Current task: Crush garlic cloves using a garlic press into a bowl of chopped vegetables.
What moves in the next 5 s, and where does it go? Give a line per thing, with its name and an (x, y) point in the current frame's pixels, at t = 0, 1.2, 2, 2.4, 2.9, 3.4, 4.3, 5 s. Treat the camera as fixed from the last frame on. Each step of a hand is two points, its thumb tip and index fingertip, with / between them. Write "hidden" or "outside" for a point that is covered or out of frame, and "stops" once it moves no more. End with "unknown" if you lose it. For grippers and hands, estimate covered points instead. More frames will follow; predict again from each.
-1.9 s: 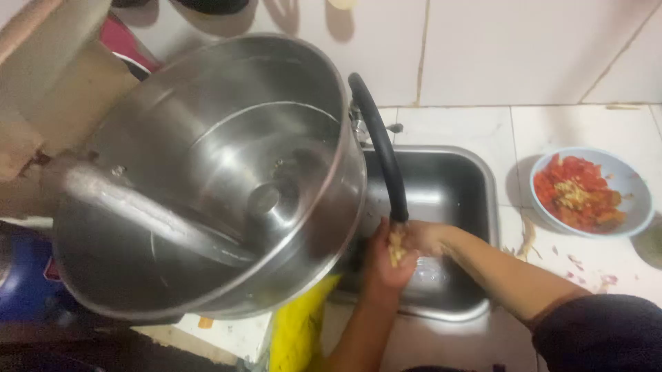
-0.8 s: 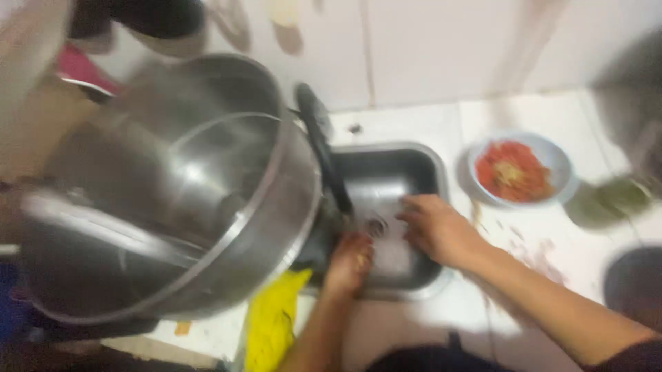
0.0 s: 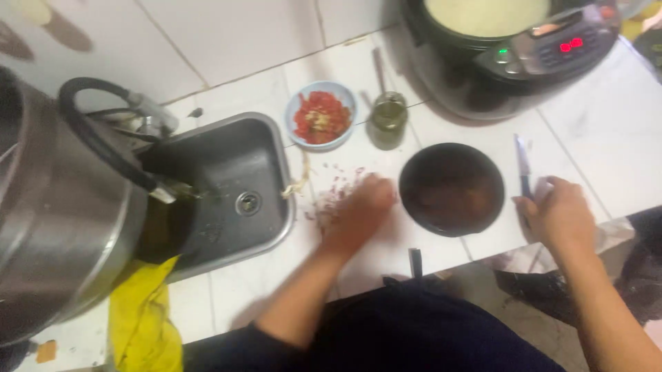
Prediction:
blue-handled knife: (523, 174) (492, 189) (456, 206) (438, 202) (427, 195) (431, 201) (503, 164) (500, 157)
peeled garlic clove: hidden hidden (409, 174) (407, 174) (406, 174) (404, 180) hidden (420, 183)
left hand: (388, 199)/(386, 197) (418, 177)/(425, 168) (408, 177)/(406, 173) (402, 174)/(395, 181) (402, 179)/(402, 170) (402, 184)/(405, 178) (415, 184)/(434, 173) outside
right hand: (521, 194)/(535, 204) (499, 203)/(493, 180) (471, 240)/(460, 204) (450, 233)/(444, 199) (438, 229)/(435, 196) (451, 223)/(438, 201) (512, 185)/(513, 161) (509, 183)/(521, 160)

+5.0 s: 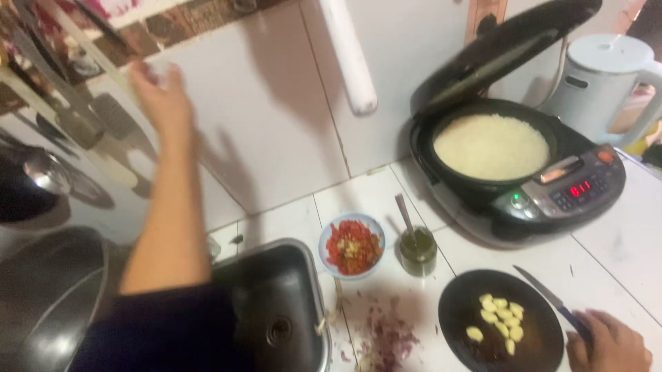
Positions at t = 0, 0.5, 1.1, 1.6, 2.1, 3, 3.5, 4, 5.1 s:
blue-handled knife: (555, 302) (560, 324) stops
metal garlic press: (98, 26) (87, 22) (206, 120) (501, 314) (520, 346) (537, 353) (549, 365) outside (511, 343)
left hand: (172, 71)/(139, 59) (109, 17)/(107, 19) (212, 147)/(228, 127) (445, 344)/(449, 350) (456, 294)/(451, 268) (471, 341)/(471, 325) (488, 343)/(476, 341) (498, 320)/(499, 307) (500, 353)/(488, 301)

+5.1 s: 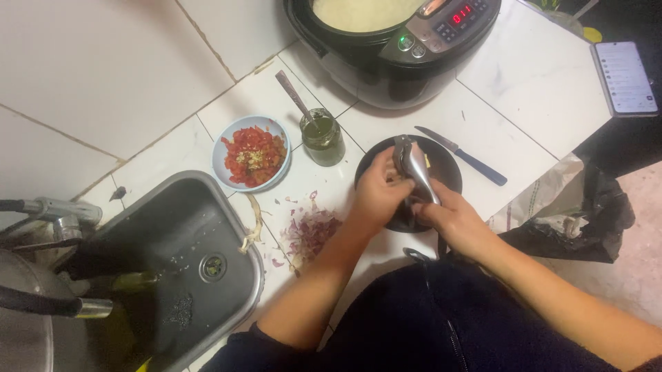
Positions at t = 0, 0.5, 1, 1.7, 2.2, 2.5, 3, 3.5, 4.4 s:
metal garlic press: (415, 172) (409, 179) (433, 185) (440, 196) (446, 197) (447, 198) (422, 223) (392, 250) (381, 231)
light blue bowl of chopped vegetables: (251, 154) (251, 154) (251, 154) (251, 154) (251, 165) (292, 218) (350, 229) stops
left hand: (412, 187)/(395, 148) (411, 173)/(390, 151) (321, 217)/(317, 208) (309, 220)/(307, 205) (265, 200)/(260, 199) (304, 265)/(304, 267) (356, 281)/(336, 248) (333, 285)/(296, 250) (288, 270)/(297, 254)
right hand: (410, 213)/(406, 196) (413, 226)/(411, 199) (437, 225)/(414, 210) (440, 234)/(416, 204) (448, 236)/(424, 203) (452, 236)/(425, 199) (441, 284)/(394, 236) (401, 303)/(383, 285) (389, 258)/(405, 267)

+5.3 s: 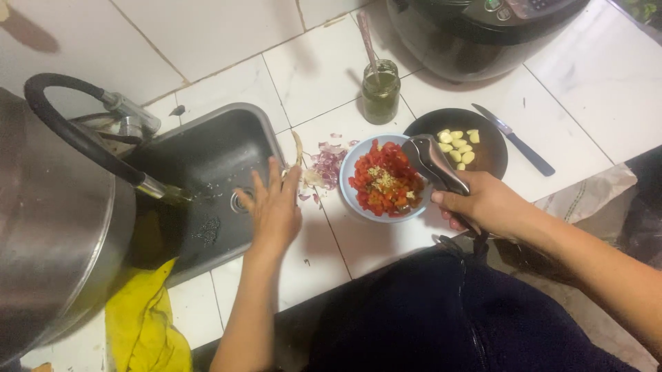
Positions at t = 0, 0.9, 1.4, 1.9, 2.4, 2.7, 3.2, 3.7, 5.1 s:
metal garlic press: (437, 172) (424, 166) (420, 168) (434, 164) (433, 166) (423, 172) (411, 173) (417, 171) (420, 166)
left hand: (293, 206)/(296, 170) (494, 189)/(468, 176) (486, 181)/(469, 181) (431, 191)/(435, 191) (426, 202)/(427, 186) (407, 223)/(416, 216) (404, 226)/(409, 210) (412, 223)/(420, 210) (416, 220)/(427, 204)
right hand: (437, 198)/(446, 208) (424, 195)/(447, 208) (433, 199)/(444, 204) (423, 175)/(429, 192) (438, 175)/(442, 185) (475, 97)/(435, 145) (448, 83)/(424, 95) (463, 175)/(471, 167) (478, 173)/(475, 165)

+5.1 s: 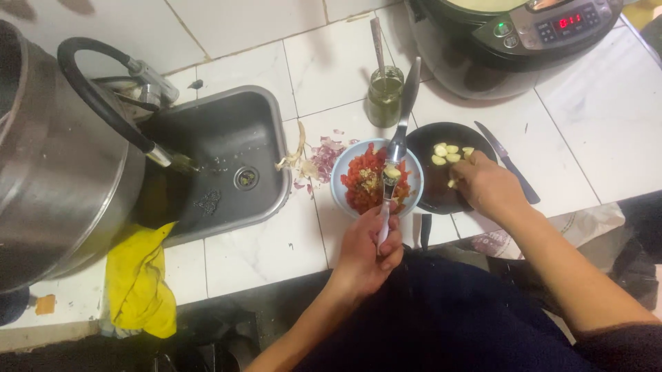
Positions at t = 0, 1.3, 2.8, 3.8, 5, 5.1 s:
metal garlic press: (394, 165) (396, 179) (386, 190) (400, 199) (389, 190) (386, 190)
left hand: (381, 216)/(395, 203) (386, 215)/(394, 203) (366, 206)/(378, 221) (214, 208)/(191, 190) (449, 258)/(442, 215) (443, 258)/(435, 213)
right hand: (459, 184)/(459, 175) (399, 177)/(381, 129) (399, 217)/(409, 173) (407, 213)/(376, 215) (401, 231)/(392, 234) (418, 242)/(410, 244)

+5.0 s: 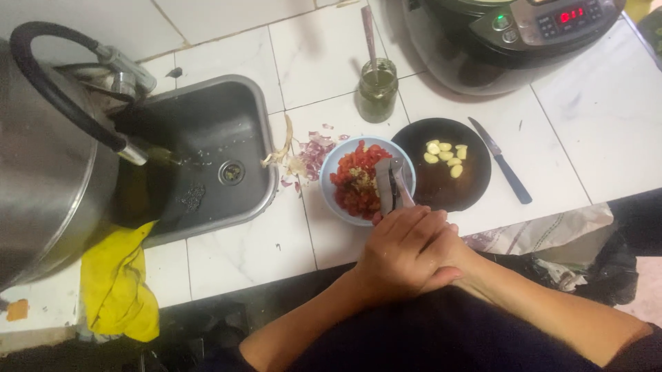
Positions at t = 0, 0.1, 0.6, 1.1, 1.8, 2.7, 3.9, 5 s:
metal garlic press: (396, 194) (393, 194) (392, 186) (395, 189) (390, 193) (384, 191) (419, 205) (377, 196)
left hand: (466, 273)/(458, 226) (459, 273)/(450, 224) (445, 283)/(455, 236) (457, 257)/(446, 239) (421, 244)/(401, 220) (449, 217)/(424, 207) (412, 192)/(403, 180) (355, 155)/(369, 163)
right hand: (406, 236)/(397, 239) (423, 246)/(414, 248) (423, 269)/(416, 269) (396, 248)/(390, 245) (398, 236)/(397, 229) (393, 220)/(399, 222) (415, 185)/(412, 211) (422, 188)/(423, 169)

